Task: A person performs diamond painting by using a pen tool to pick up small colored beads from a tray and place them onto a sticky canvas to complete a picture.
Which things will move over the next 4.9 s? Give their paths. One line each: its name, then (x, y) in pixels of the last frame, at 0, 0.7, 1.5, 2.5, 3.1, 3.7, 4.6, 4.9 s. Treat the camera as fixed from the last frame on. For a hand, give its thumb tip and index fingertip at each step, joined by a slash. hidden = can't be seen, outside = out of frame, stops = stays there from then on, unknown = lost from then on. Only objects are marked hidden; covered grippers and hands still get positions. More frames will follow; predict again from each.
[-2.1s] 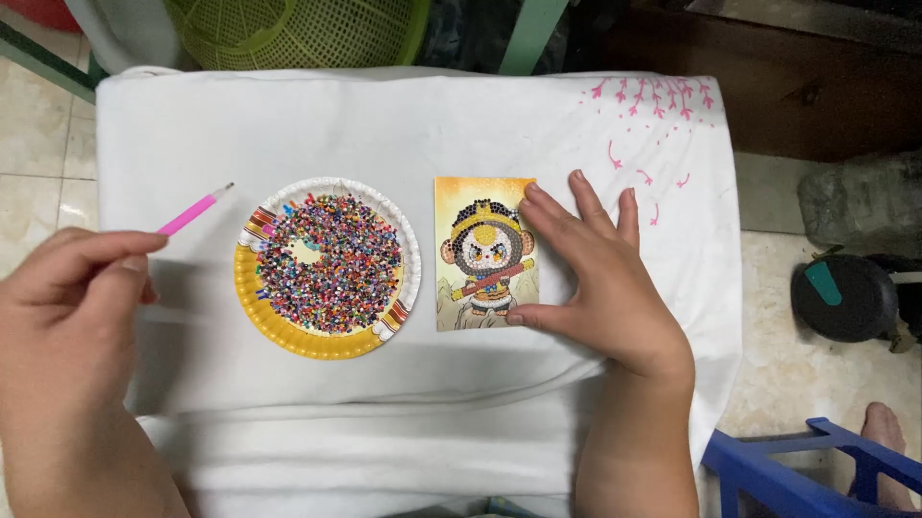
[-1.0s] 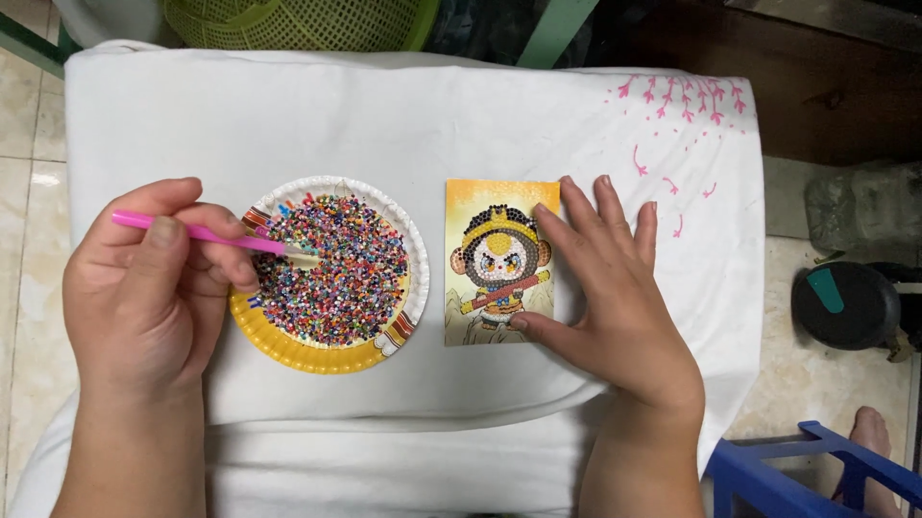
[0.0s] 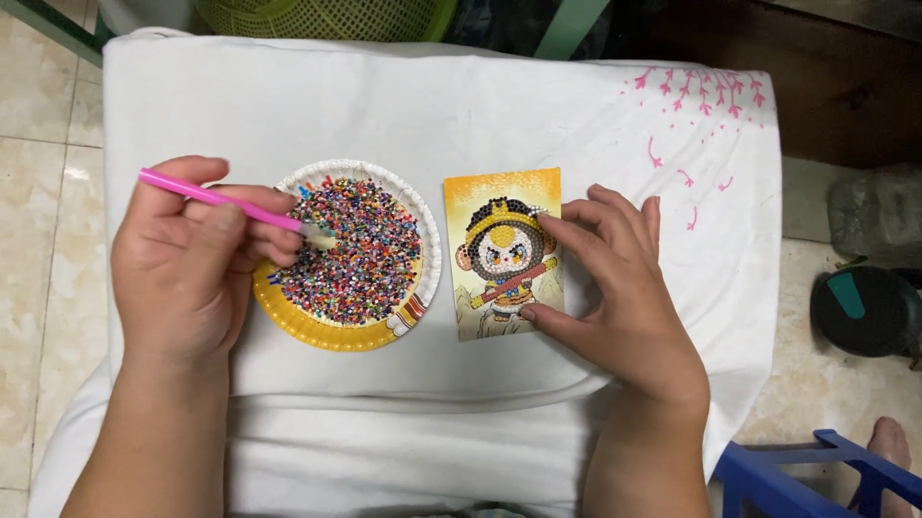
pink diamond painting pen: (233, 206) (243, 210) (328, 259) (287, 212) (224, 207) (222, 219) (223, 209) (256, 226)
monkey picture canvas card: (506, 255) (512, 249) (514, 249) (514, 246) (513, 244) (516, 234) (525, 240) (527, 240)
left hand: (233, 205)/(221, 174) (250, 213)/(245, 174) (339, 263)/(330, 254) (293, 205)/(293, 199) (239, 199)/(232, 193) (231, 202)/(236, 205) (231, 195)/(241, 191) (250, 218)/(266, 216)
right hand: (527, 310)/(540, 222) (529, 308)/(541, 227) (538, 320)/(543, 217) (537, 317)/(544, 218) (536, 315)/(545, 217) (530, 306)/(559, 205) (536, 321)/(567, 225) (529, 320)/(566, 223)

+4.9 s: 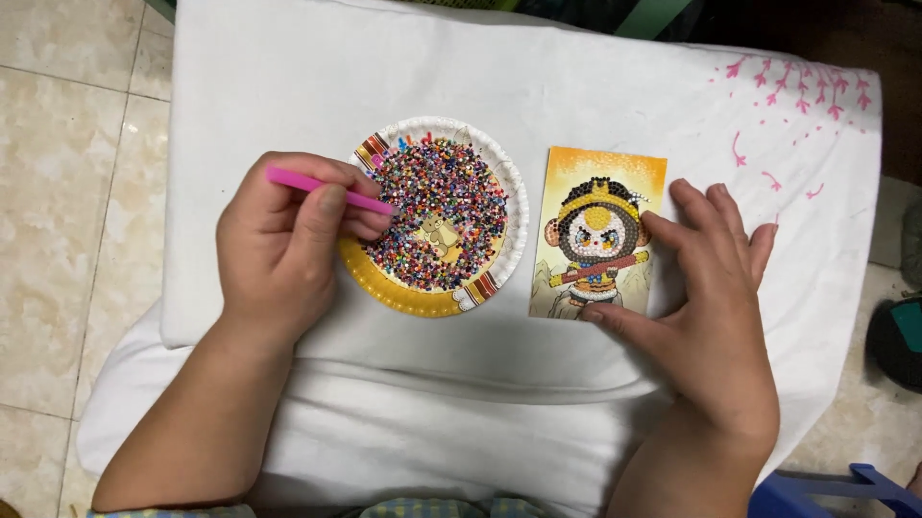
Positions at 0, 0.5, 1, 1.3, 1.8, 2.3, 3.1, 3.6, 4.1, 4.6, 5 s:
pink diamond painting pen: (334, 193) (342, 194) (356, 200) (345, 196) (351, 205) (352, 206) (338, 190) (342, 192) (330, 186) (498, 122) (555, 127)
left hand: (330, 184)/(344, 183) (343, 184)/(347, 183) (361, 192)/(367, 191) (348, 185)/(354, 189) (355, 192)/(357, 194) (352, 193)/(357, 195) (343, 182)/(342, 185) (349, 181)/(346, 183) (328, 168)/(325, 171) (512, 118)/(498, 103) (574, 145)/(564, 110)

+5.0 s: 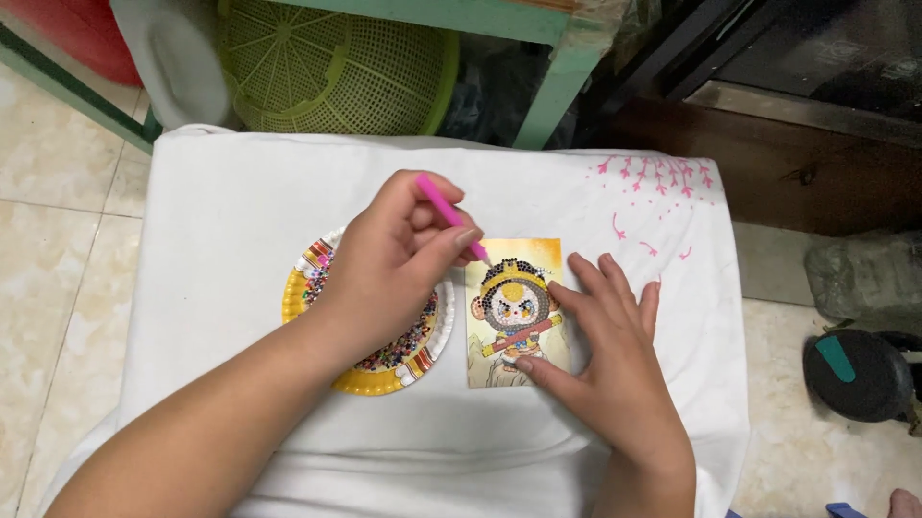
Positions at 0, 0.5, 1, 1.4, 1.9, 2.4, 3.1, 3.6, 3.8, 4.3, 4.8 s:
pink diamond painting pen: (454, 220) (465, 251) (483, 272) (486, 275) (487, 276) (460, 245) (404, 224) (300, 287) (299, 283) (302, 278) (307, 277)
left hand: (469, 232)/(459, 207) (474, 265)/(469, 240) (492, 288)/(488, 266) (493, 292)/(490, 271) (495, 293)/(484, 280) (475, 258)/(459, 239) (422, 224)/(406, 207) (312, 292)/(294, 274) (315, 283)/(296, 271) (320, 278)/(302, 271) (323, 278)/(304, 274)
right hand: (519, 366)/(550, 293) (525, 360)/(551, 290) (522, 359)/(552, 288) (523, 361)/(551, 289) (523, 362)/(551, 288) (521, 361)/(553, 290) (514, 361)/(554, 304) (526, 346)/(556, 302) stops

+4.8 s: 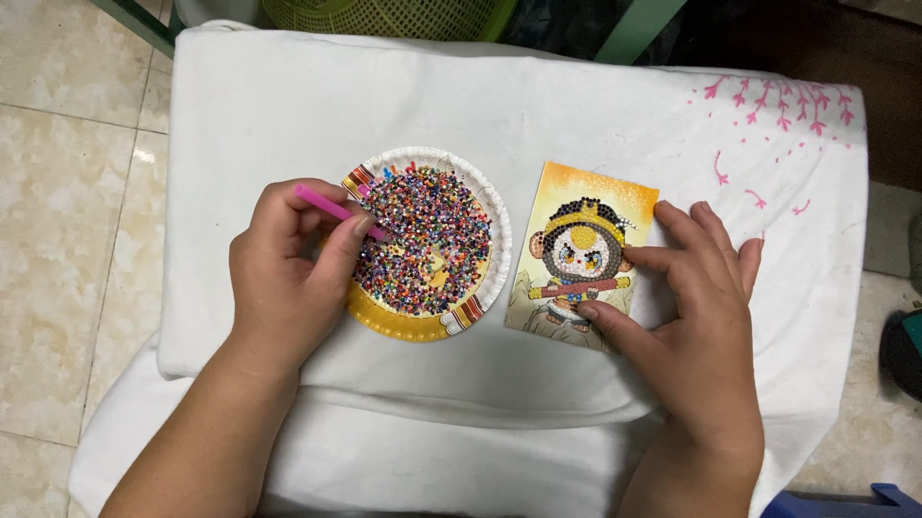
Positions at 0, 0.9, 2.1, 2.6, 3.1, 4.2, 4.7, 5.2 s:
pink diamond painting pen: (344, 214) (535, 221) (538, 222) (441, 281) (412, 220) (424, 234) (412, 242) (410, 286)
left hand: (363, 216)/(341, 210) (546, 238)/(542, 216) (551, 236)/(543, 225) (463, 298)/(454, 282) (435, 237)/(426, 219) (447, 251)/(438, 240) (432, 249)/(425, 243) (437, 287)/(431, 278)

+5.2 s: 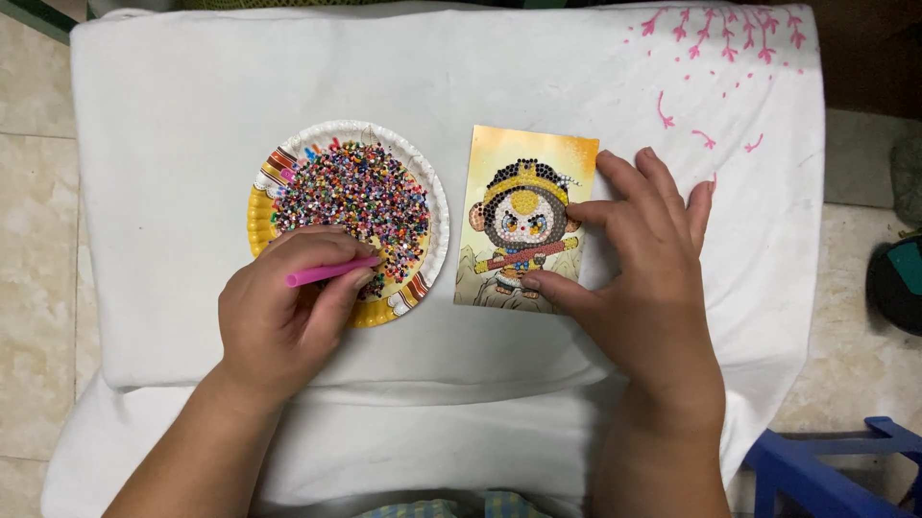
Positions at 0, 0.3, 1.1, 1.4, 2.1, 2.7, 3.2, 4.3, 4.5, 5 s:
pink diamond painting pen: (333, 270) (336, 268) (470, 215) (474, 215) (349, 221) (315, 229) (349, 242) (437, 213) (463, 192) (480, 208)
left hand: (364, 269)/(355, 260) (367, 267)/(355, 257) (488, 222)/(481, 209) (491, 222)/(485, 208) (374, 241)/(365, 217) (350, 240)/(333, 221) (380, 253)/(373, 241) (469, 233)/(461, 211) (487, 213)/(481, 200) (496, 225)/(490, 212)

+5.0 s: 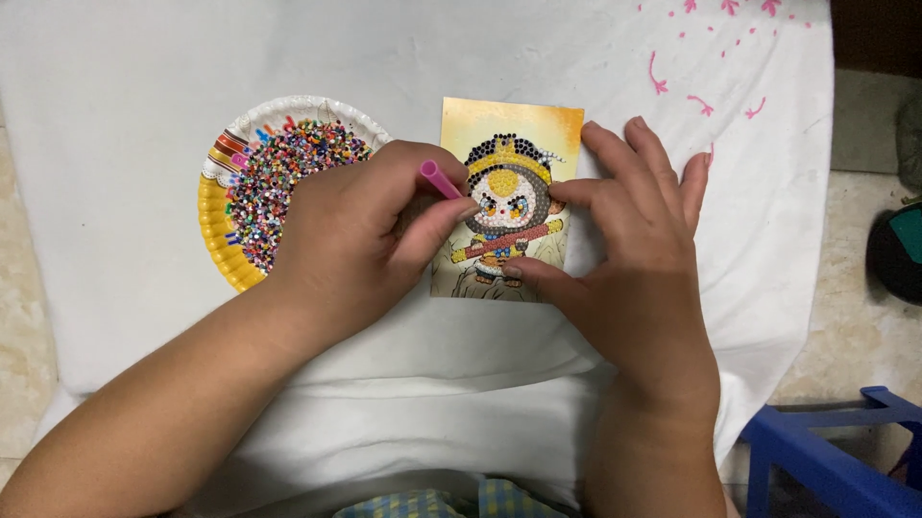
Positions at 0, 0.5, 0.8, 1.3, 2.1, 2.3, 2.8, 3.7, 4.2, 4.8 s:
pink diamond painting pen: (445, 186) (452, 190) (449, 193) (173, 183) (236, 208) (258, 216) (271, 218) (278, 223) (249, 223) (225, 224)
left hand: (464, 204)/(456, 190) (465, 205)/(458, 191) (465, 206)/(461, 194) (227, 178)/(188, 168) (269, 211)/(250, 195) (292, 223)/(276, 204) (301, 222)/(291, 209) (312, 228)/(299, 214) (273, 221)/(271, 205) (264, 221)/(264, 209)

